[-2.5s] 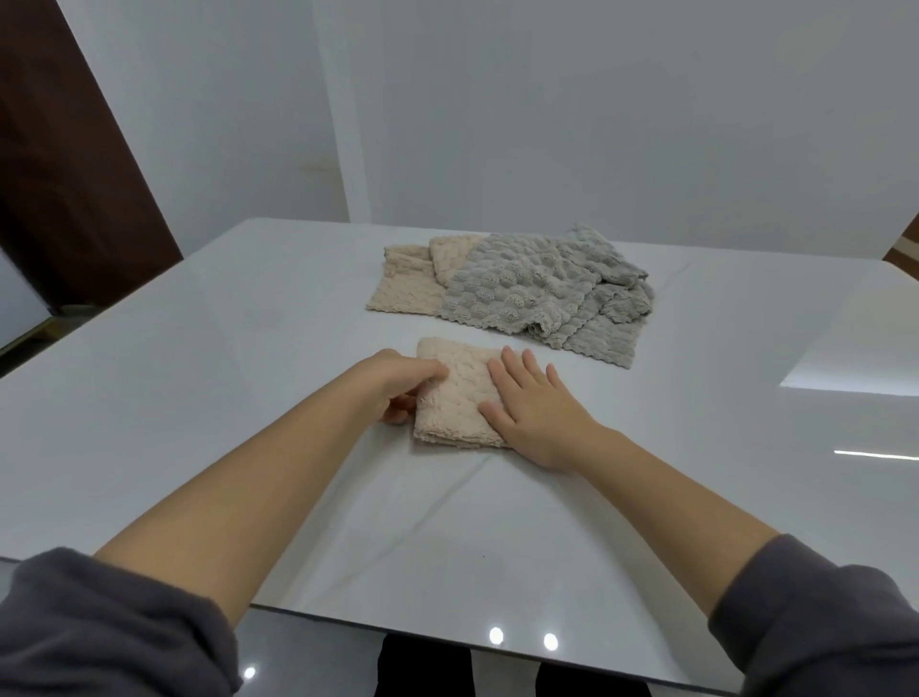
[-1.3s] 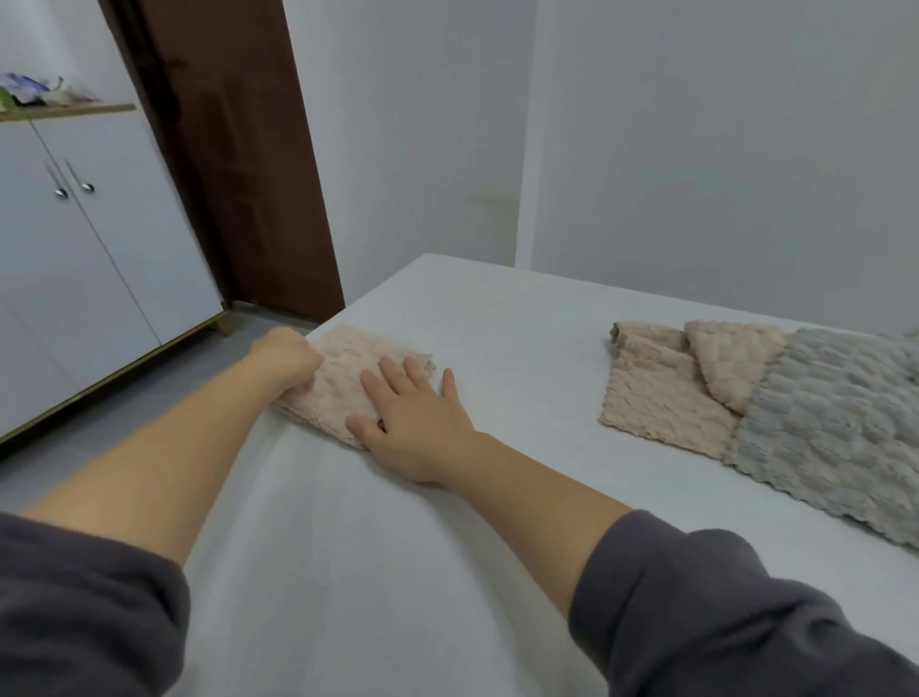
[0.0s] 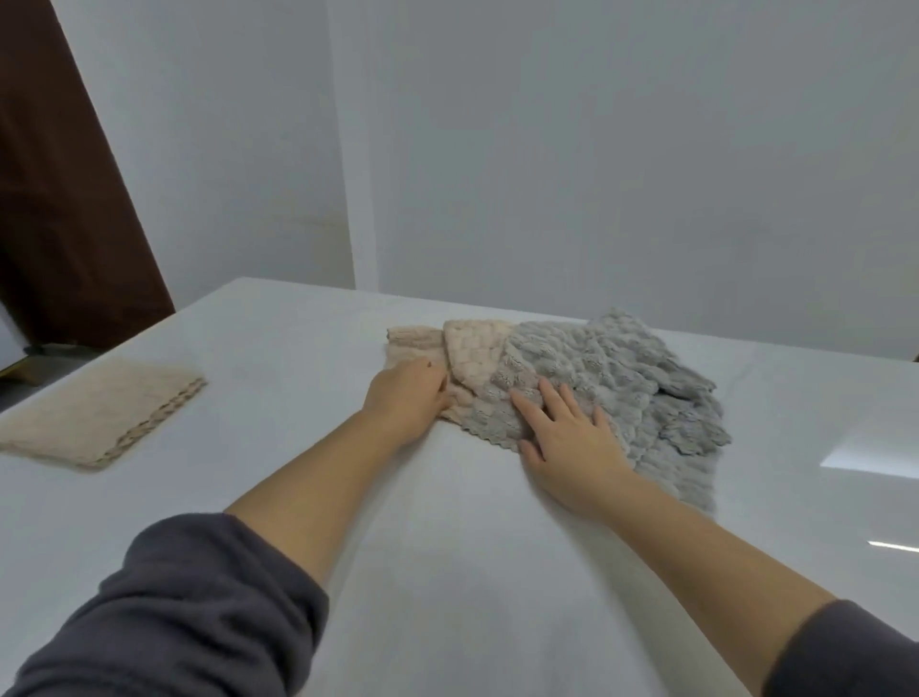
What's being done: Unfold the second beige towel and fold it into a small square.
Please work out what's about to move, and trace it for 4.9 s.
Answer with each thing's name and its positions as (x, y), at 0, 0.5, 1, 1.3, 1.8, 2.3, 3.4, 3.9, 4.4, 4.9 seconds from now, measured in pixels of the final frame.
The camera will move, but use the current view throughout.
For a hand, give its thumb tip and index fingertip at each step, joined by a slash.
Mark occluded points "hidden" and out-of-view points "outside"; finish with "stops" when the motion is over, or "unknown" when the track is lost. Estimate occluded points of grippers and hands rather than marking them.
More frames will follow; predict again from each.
beige textured towel: (418, 359) (421, 370) (352, 483) (409, 408) (510, 570) (475, 656) (513, 645) (492, 646) (496, 651) (482, 650)
left hand: (451, 390)/(437, 388) (375, 291)/(368, 308) (413, 321)/(366, 316) (310, 217)/(313, 246) (349, 556)/(337, 575) (451, 560)/(438, 503) (498, 561)/(479, 491) (445, 545)/(425, 478) (520, 537)/(515, 474) (416, 536)/(402, 475)
right hand: (522, 432)/(514, 385) (514, 430)/(518, 381) (499, 399)/(482, 413) (602, 231)/(620, 274) (630, 550)/(656, 553) (596, 524)/(596, 510) (536, 555)/(550, 491) (559, 561)/(569, 569) (539, 560)/(559, 496) (540, 571)/(562, 505)

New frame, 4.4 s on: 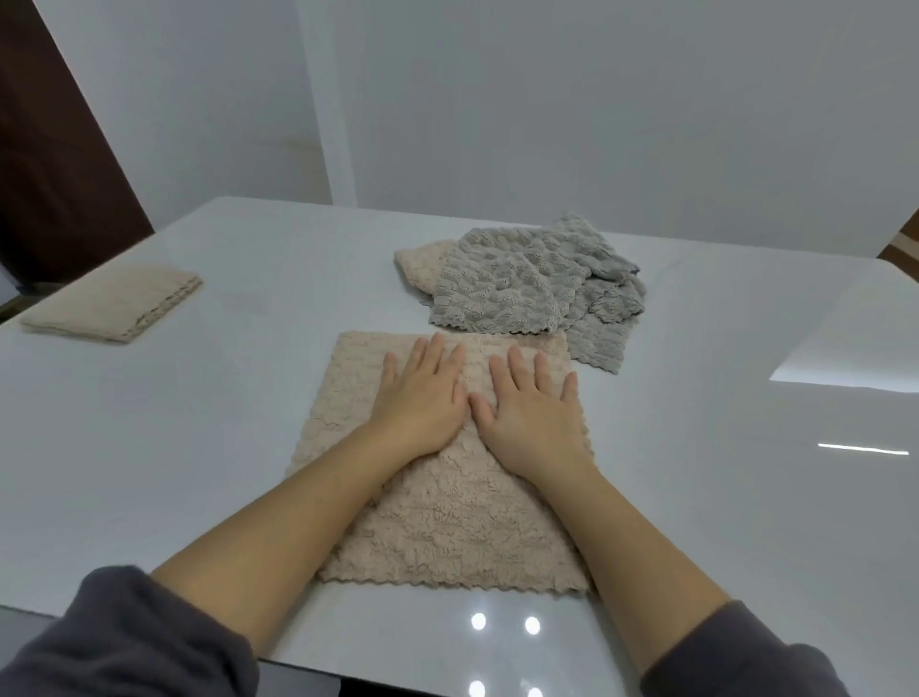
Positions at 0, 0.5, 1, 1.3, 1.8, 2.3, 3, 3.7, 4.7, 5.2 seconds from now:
beige textured towel: (447, 457) (436, 456) (437, 457) (444, 454) (452, 455) (435, 456) (431, 456) (433, 474) (438, 464) (450, 407)
left hand: (462, 375)/(461, 335) (382, 377)/(371, 339) (382, 378)/(373, 339) (381, 375)/(364, 333) (478, 454)/(473, 396) (374, 466)/(361, 400) (364, 480)/(359, 407) (312, 577)/(318, 524) (272, 483)/(275, 512) (339, 352)/(350, 359)
right hand: (475, 389)/(496, 350) (475, 394)/(497, 355) (448, 379)/(456, 342) (512, 382)/(528, 347) (511, 382)/(527, 346) (497, 375)/(513, 328) (468, 499)/(476, 426) (525, 632)/(527, 564) (586, 494)/(581, 505) (571, 364)/(576, 381)

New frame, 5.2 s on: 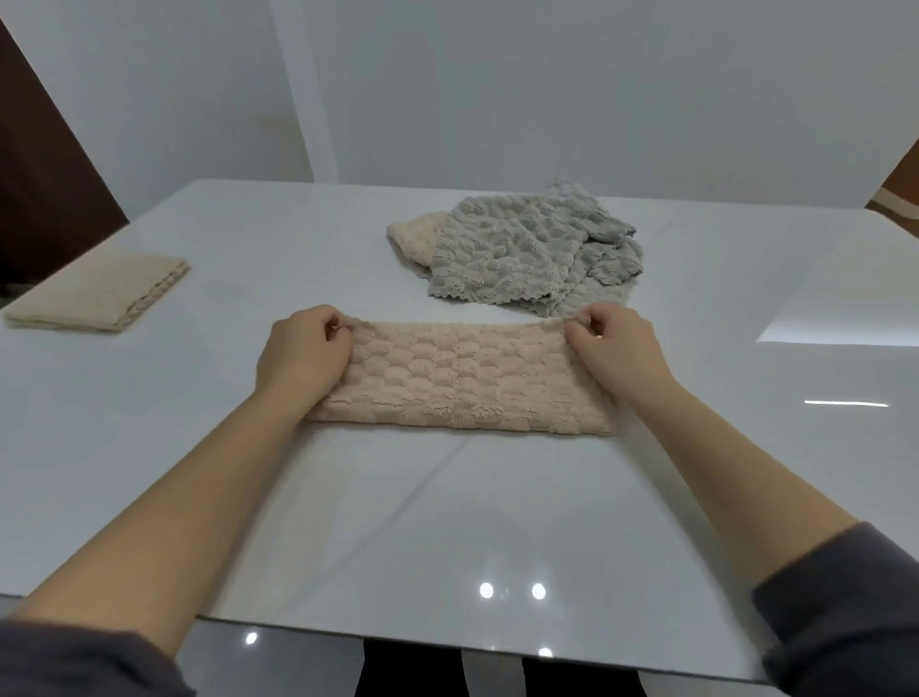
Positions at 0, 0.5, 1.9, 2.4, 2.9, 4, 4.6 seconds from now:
left hand: (341, 328)/(352, 335) (345, 312)/(343, 320) (466, 350)/(450, 310) (376, 355)/(357, 316) (374, 356)/(357, 317) (390, 339)/(372, 292) (442, 357)/(425, 313)
right hand: (575, 326)/(581, 343) (568, 320)/(569, 328) (565, 318)/(569, 305) (567, 317)/(573, 301) (401, 357)/(418, 317) (518, 354)/(543, 315) (519, 354)/(543, 314)

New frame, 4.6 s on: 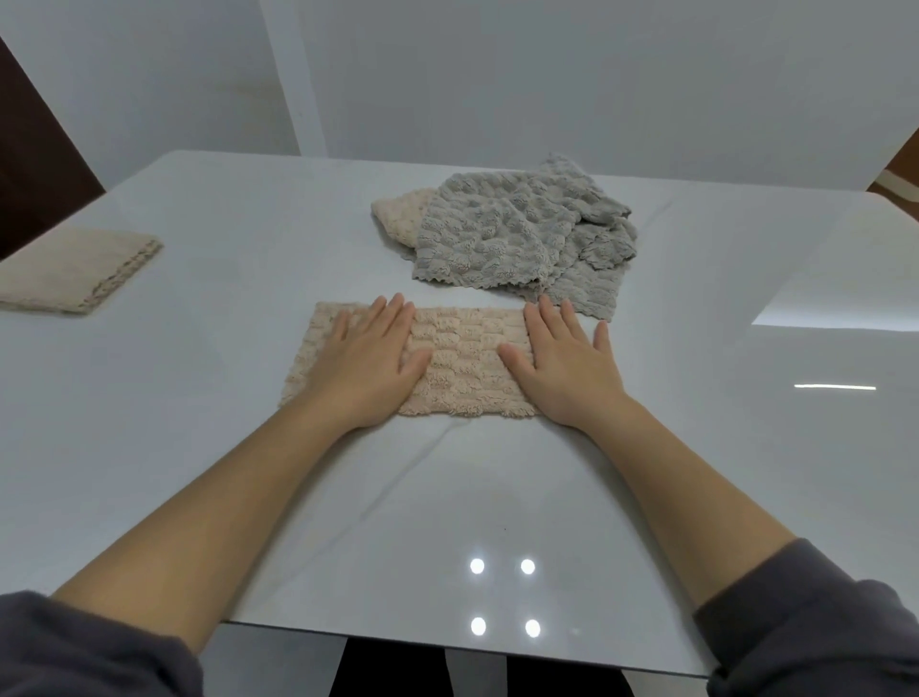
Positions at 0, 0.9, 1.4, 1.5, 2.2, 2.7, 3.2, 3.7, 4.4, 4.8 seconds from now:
beige textured towel: (447, 361) (437, 360) (430, 360) (432, 358) (442, 359) (438, 360) (420, 359) (472, 349) (504, 357) (503, 362)
left hand: (425, 344)/(408, 297) (353, 344)/(336, 304) (356, 343)/(339, 304) (358, 344)/(340, 304) (431, 318)/(433, 277) (366, 313)/(342, 317) (328, 313)/(322, 324) (474, 270)/(479, 286) (504, 327)/(481, 286) (505, 335)/(481, 294)
right hand: (504, 341)/(531, 299) (384, 357)/(398, 310) (491, 347)/(516, 305) (505, 347)/(528, 307) (452, 334)/(459, 294) (426, 348)/(437, 305) (406, 358)/(420, 312) (515, 284)/(452, 296) (528, 292)/(480, 310) (537, 330)/(540, 327)

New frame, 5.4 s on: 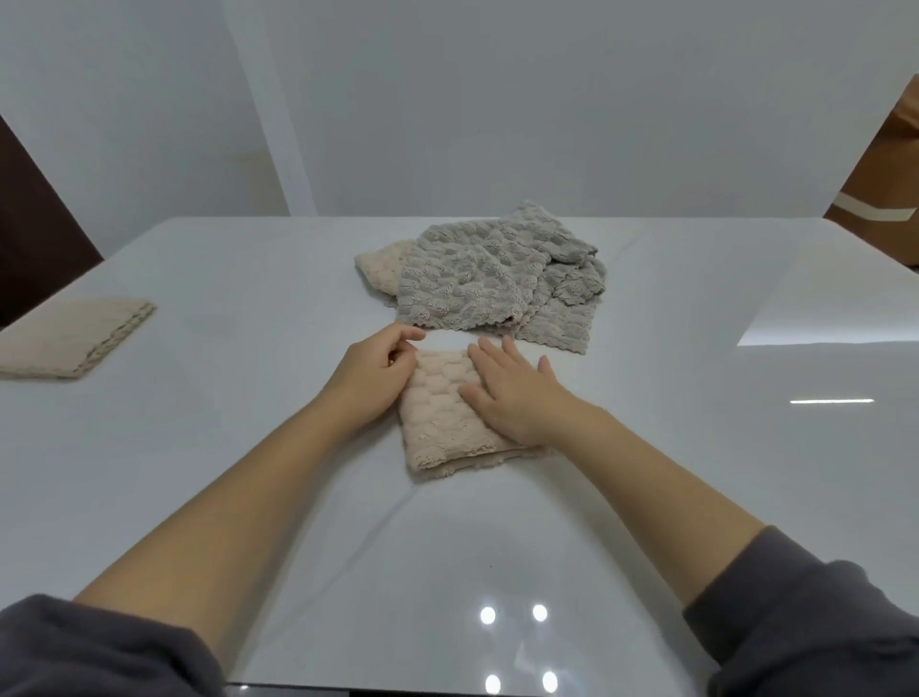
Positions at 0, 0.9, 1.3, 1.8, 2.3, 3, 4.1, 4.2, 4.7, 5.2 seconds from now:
beige textured towel: (465, 410) (483, 414) (486, 414) (480, 415) (423, 416) (433, 415) (435, 422) (434, 423) (427, 418) (426, 419)
left hand: (411, 350)/(427, 337) (430, 386)/(432, 373) (443, 403)/(419, 398) (431, 426)/(410, 429) (371, 444)/(347, 448) (416, 385)/(406, 348) (417, 384)/(405, 347) (417, 385)/(404, 348) (415, 385)/(402, 348) (418, 432)/(386, 343)
right hand: (462, 381)/(471, 339) (464, 373)/(477, 340) (463, 374)/(476, 341) (460, 375)/(471, 343) (397, 379)/(407, 342) (498, 347)/(479, 321) (482, 454)/(453, 396) (486, 460)/(458, 399) (432, 396)/(447, 343) (450, 390)/(456, 352)

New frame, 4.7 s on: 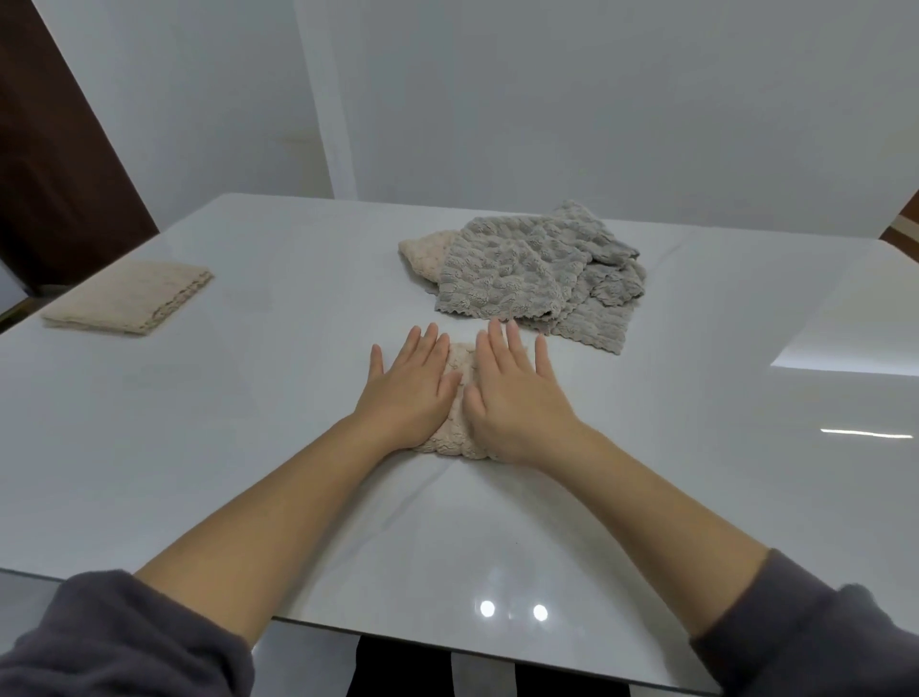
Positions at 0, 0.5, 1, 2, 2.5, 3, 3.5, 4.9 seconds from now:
beige textured towel: (462, 401) (463, 401) (449, 397) (445, 399) (440, 412) (441, 414) (438, 411) (373, 313)
left hand: (453, 368)/(443, 333) (457, 411)/(432, 325) (395, 351)/(384, 301) (436, 381)/(417, 339) (332, 363)/(317, 305) (429, 393)/(417, 346) (427, 403)/(434, 348) (340, 277)/(342, 274)
right hand: (471, 379)/(488, 331) (488, 376)/(494, 340) (503, 353)/(505, 319) (452, 382)/(462, 340) (503, 336)/(510, 357) (450, 393)/(465, 349) (444, 399)/(446, 345) (416, 314)/(413, 318)

